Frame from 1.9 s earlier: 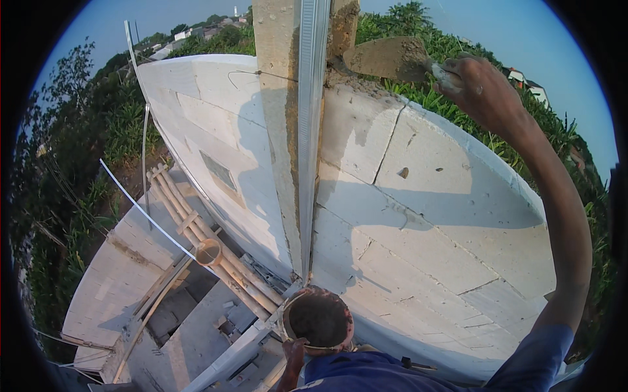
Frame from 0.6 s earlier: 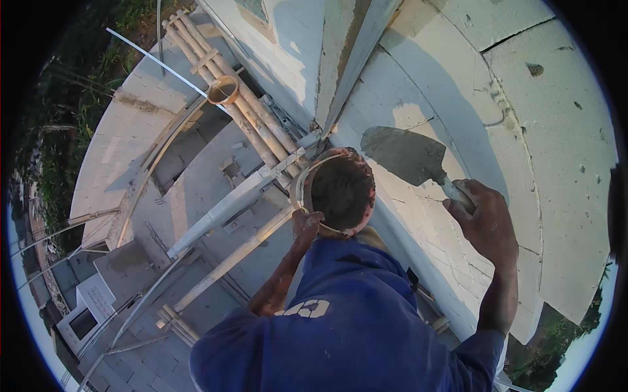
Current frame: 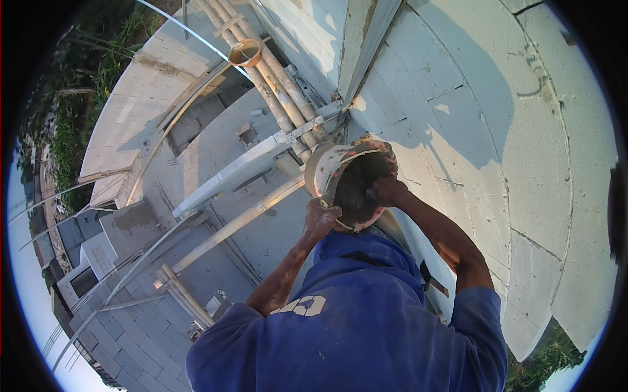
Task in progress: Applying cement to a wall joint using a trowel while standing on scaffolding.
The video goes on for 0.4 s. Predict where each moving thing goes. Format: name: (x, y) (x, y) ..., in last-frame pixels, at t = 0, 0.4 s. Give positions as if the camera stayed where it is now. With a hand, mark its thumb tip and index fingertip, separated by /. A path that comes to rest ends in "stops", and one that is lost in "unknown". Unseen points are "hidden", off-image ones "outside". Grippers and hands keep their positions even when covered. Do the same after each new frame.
left hand: (338, 210)/(335, 209) (326, 203)/(327, 201)

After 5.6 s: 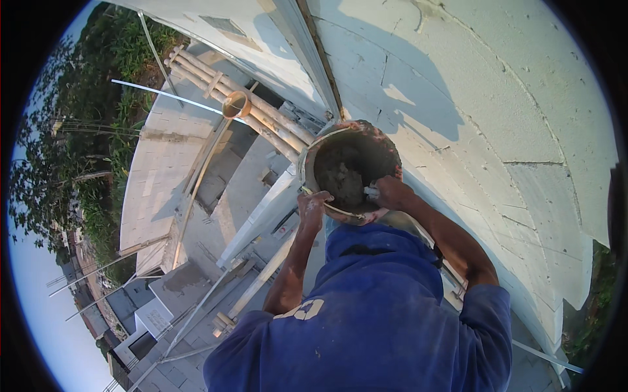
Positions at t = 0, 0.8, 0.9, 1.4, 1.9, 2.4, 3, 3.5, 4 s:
metal trowel with wooden handle: (355, 189) outside hidden hidden hidden hidden hidden hidden hidden
cement-stained reddish bucket: (350, 171) (336, 131) (342, 128) (319, 138) (325, 146) (322, 149) stops
left hand: (326, 205)/(330, 198) (312, 153)/(313, 153) (317, 148)/(318, 148) (299, 156)/(298, 156) (303, 167)/(305, 167) (302, 171)/(303, 171) (302, 176)/(304, 168) (306, 178)/(307, 169) (306, 172)/(303, 173)

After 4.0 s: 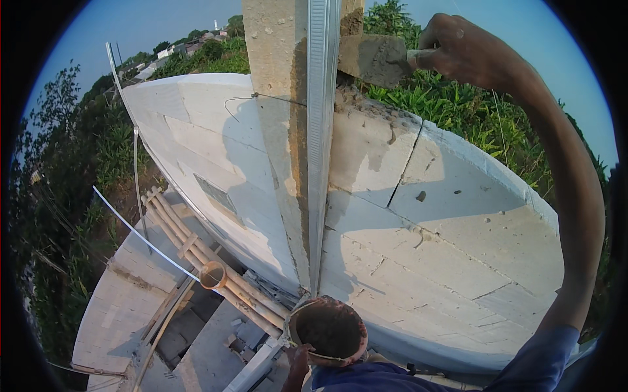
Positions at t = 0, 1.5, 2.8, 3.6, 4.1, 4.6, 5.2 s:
metal trowel with wooden handle: (389, 59) (366, 330) (398, 308) (352, 53) (404, 78) (377, 63) (379, 76)
cement-stained reddish bucket: (327, 331) (352, 348) (352, 329) (330, 321) stops
left hand: (311, 350)/(308, 352) (338, 367)/(336, 371) (335, 350)/(338, 349) (312, 349)/(313, 344) (315, 354)/(313, 345) (313, 351)/(311, 344) (315, 341)/(315, 342)
right hand: (419, 47)/(437, 59) (378, 330)/(379, 327) (430, 311)/(426, 303) (361, 40)/(379, 43) (447, 99)/(451, 87) (419, 87)/(423, 74) (423, 77)/(421, 76)

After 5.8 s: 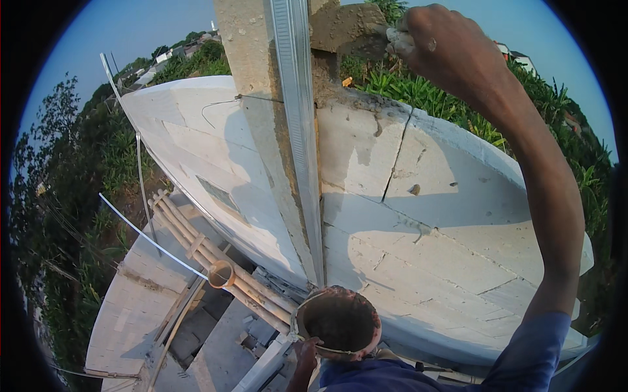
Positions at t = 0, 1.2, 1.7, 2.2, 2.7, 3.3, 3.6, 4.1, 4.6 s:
metal trowel with wooden handle: (363, 30) (357, 328) (361, 324) (376, 332) (367, 353) (415, 308) (454, 139) (325, 15) (473, 204)
cement-stained reddish bucket: (337, 323) (357, 345) (351, 345) (362, 348) (368, 344) (355, 326) (342, 321) (339, 316) (342, 322)
left hand: (319, 342)/(319, 342) (342, 366)/(341, 367) (342, 369)/(342, 372) (359, 372)/(353, 375) (363, 366)/(358, 365) (332, 345)/(336, 344) (329, 340)/(328, 338) (323, 333)/(320, 337) (325, 337)/(321, 333)
right hand: (405, 46)/(419, 41) (367, 339)/(367, 333) (372, 340)/(369, 334) (392, 337)/(391, 332) (381, 358)/(378, 352) (450, 318)/(447, 305) (529, 161)/(532, 160) (347, 4)/(363, 6) (496, 267)/(500, 240)

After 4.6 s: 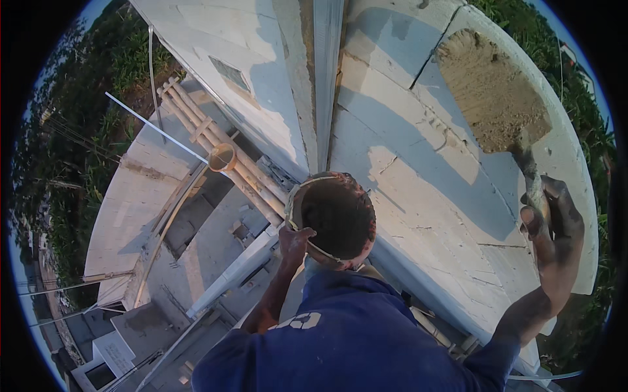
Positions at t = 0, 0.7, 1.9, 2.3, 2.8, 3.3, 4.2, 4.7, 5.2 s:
metal trowel with wooden handle: (508, 120) (352, 205) (437, 164) hidden hidden outside outside hidden (332, 230)
cement-stained reddish bucket: (332, 220) (331, 224) (341, 207) (338, 208) (333, 213) (324, 214) (327, 209) (328, 209) (305, 219)
left hand: (310, 234)/(307, 229) (311, 227)/(304, 228) (304, 219)/(302, 213) (307, 220)/(303, 219) (305, 224)/(301, 219) (299, 225)/(295, 222) (299, 221)/(296, 218) (299, 219)/(296, 222) (280, 229)/(277, 229)
right hand: (518, 203)/(528, 177) (357, 228)/(357, 218) (491, 208)/(486, 200) unknown

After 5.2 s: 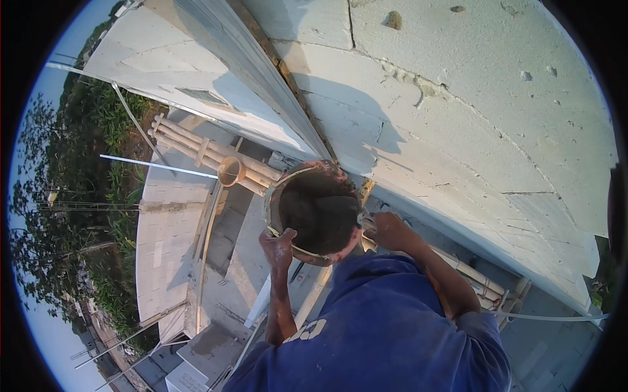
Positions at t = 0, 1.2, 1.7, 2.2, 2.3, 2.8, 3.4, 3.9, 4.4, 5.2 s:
metal trowel with wooden handle: (345, 216) (331, 195) (326, 241) (352, 146) outside outside (372, 163) (335, 202) (320, 191) (324, 217)
cement-stained reddish bucket: (314, 213) (325, 213) (331, 228) (287, 223) (279, 232) (282, 249) (280, 218) (308, 202) stops
left hand: (292, 230)/(290, 231) (294, 238)/(293, 239) (316, 248)/(311, 255) (271, 252)/(265, 248) (267, 254)/(261, 252) (267, 274)/(261, 272) (262, 248)/(261, 249) (280, 227)/(274, 222) (273, 222)/(272, 226) (274, 226)/(274, 227)
right hand: (369, 234)/(375, 221) (340, 215)/(338, 203) (346, 249)/(339, 242) (427, 233)/(390, 193) (499, 216)/(446, 115) outside (403, 210)/(401, 177) (363, 216)/(353, 199) (358, 207)/(346, 193) (373, 225)/(354, 229)

